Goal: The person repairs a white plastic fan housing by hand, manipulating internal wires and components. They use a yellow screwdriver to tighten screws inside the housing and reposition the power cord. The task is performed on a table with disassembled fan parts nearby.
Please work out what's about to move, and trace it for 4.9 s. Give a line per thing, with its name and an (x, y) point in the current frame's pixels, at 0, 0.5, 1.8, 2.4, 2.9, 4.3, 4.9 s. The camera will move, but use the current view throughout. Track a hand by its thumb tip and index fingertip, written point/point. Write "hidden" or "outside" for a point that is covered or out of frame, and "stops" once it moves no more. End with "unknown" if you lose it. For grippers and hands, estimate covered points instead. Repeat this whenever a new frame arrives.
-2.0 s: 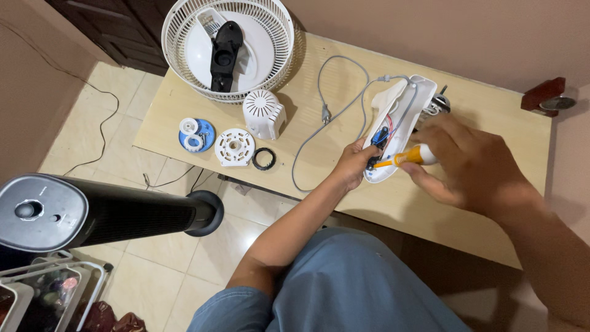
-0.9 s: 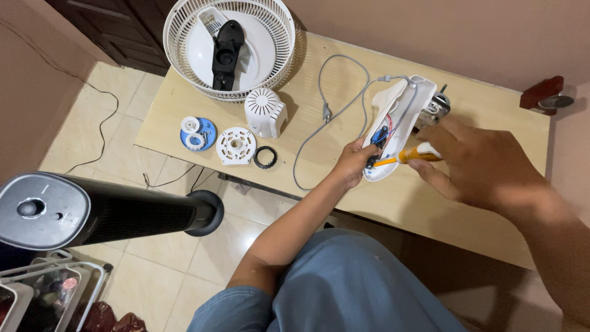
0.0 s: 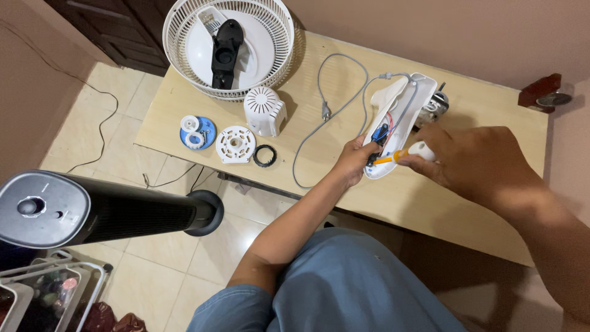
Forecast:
right hand: (409, 163)/(429, 137) (411, 163)/(436, 134) (417, 167)/(410, 133) (410, 160)/(421, 141) (407, 169)/(408, 145) (422, 162)/(417, 132) (416, 145)/(435, 121)

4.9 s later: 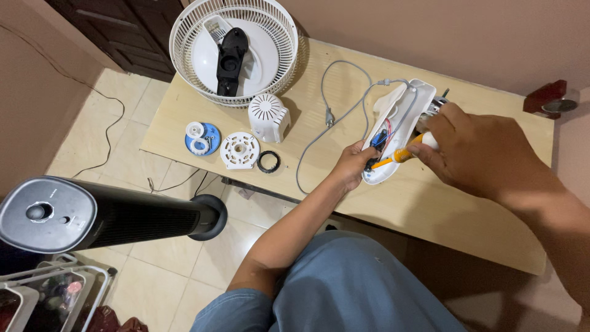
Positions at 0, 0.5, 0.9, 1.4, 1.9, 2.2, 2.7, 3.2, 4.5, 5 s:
yellow screwdriver: (406, 153) (402, 157) (406, 156) (401, 158) (401, 157) (397, 160) (393, 158) (391, 158) (401, 155) (400, 156)
right hand: (414, 151)/(432, 127) (419, 167)/(410, 146) (402, 163)/(418, 140) (410, 169)/(404, 148) (401, 163)/(417, 141) (413, 174)/(403, 149) (395, 154)/(414, 142) (399, 167)/(389, 148) (413, 162)/(405, 134) (399, 157)/(421, 143)

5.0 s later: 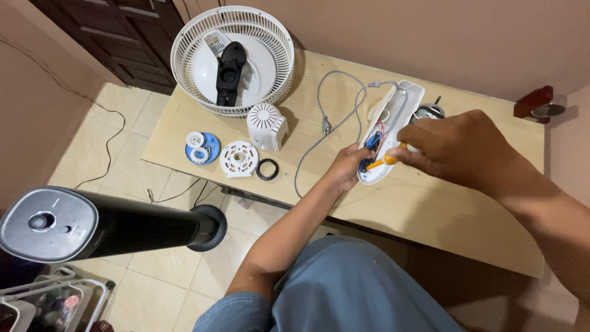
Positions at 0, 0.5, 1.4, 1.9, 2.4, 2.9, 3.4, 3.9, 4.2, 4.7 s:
yellow screwdriver: (394, 157) (396, 156) (393, 158) (394, 146) (401, 146) (401, 147) (401, 150) (397, 150) (400, 151) (390, 158)
right hand: (393, 158)/(414, 144) (405, 166)/(401, 143) (404, 169)/(396, 143) (395, 154)/(417, 131) (413, 154)/(411, 127) (410, 155)/(407, 130) (408, 161)/(413, 135) (401, 158)/(410, 134) (412, 162)/(406, 138) (400, 165)/(400, 150)

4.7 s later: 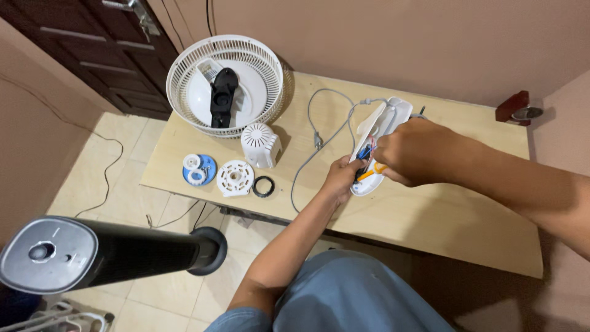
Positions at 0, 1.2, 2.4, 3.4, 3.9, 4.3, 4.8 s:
yellow screwdriver: (379, 169) (450, 101) (381, 185) (380, 185) (382, 182) stops
white plastic fan housing: (376, 143) (370, 144) (358, 177) (361, 178) (364, 176) stops
left hand: (364, 162)/(368, 159) (356, 168)/(361, 160) (351, 180)/(347, 175) (352, 180)/(347, 178) (356, 181)/(343, 170) (353, 197)/(349, 192) (360, 202)/(357, 198)
right hand: (389, 175)/(388, 161) (466, 114)/(470, 113) (361, 199)/(366, 189) (363, 193)/(365, 186) stops

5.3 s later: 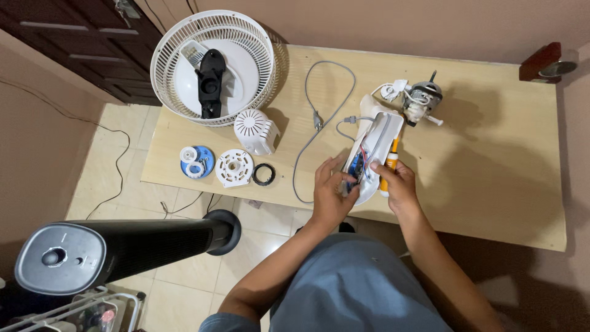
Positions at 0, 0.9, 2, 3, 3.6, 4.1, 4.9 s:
yellow screwdriver: (393, 156) (393, 157) (390, 156) (388, 145) (383, 141) (392, 143) (414, 119)
left hand: (357, 188)/(351, 181) (365, 182)/(345, 159) (358, 168)/(352, 158) (360, 170)/(355, 159) (362, 171)/(356, 160) (361, 170)/(355, 161) (361, 158)/(342, 144)
right hand: (375, 164)/(375, 158) (378, 161)/(377, 154) (373, 169)/(374, 161) (375, 145)/(391, 150) (376, 147)/(388, 145) (377, 148)/(387, 149) (396, 124)/(398, 130)

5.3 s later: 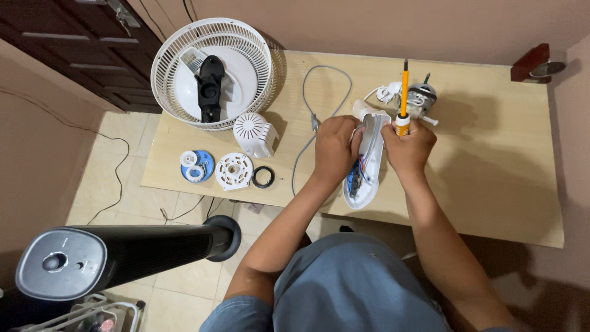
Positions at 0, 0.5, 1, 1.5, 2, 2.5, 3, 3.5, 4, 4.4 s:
yellow screwdriver: (403, 117) (400, 117) (401, 117) (400, 116) (400, 117) (393, 119) (386, 120) (384, 122) (385, 124) (393, 118)
left hand: (362, 129)/(358, 125) (365, 131)/(364, 125) (366, 133)/(364, 126) (366, 134)/(367, 127) (365, 132)/(363, 128) (359, 135)/(361, 123) (360, 124)/(355, 126) (358, 124)/(354, 105) (357, 124)/(361, 113) (363, 138)/(354, 106)
right hand: (388, 123)/(395, 127) (387, 123)/(393, 132) (387, 124)/(394, 131) (386, 125)/(393, 129) (386, 125)/(392, 130) (379, 128)/(386, 133) (373, 131)/(382, 134) (373, 132)/(383, 136) (374, 134)/(382, 135) (380, 128)/(387, 131)

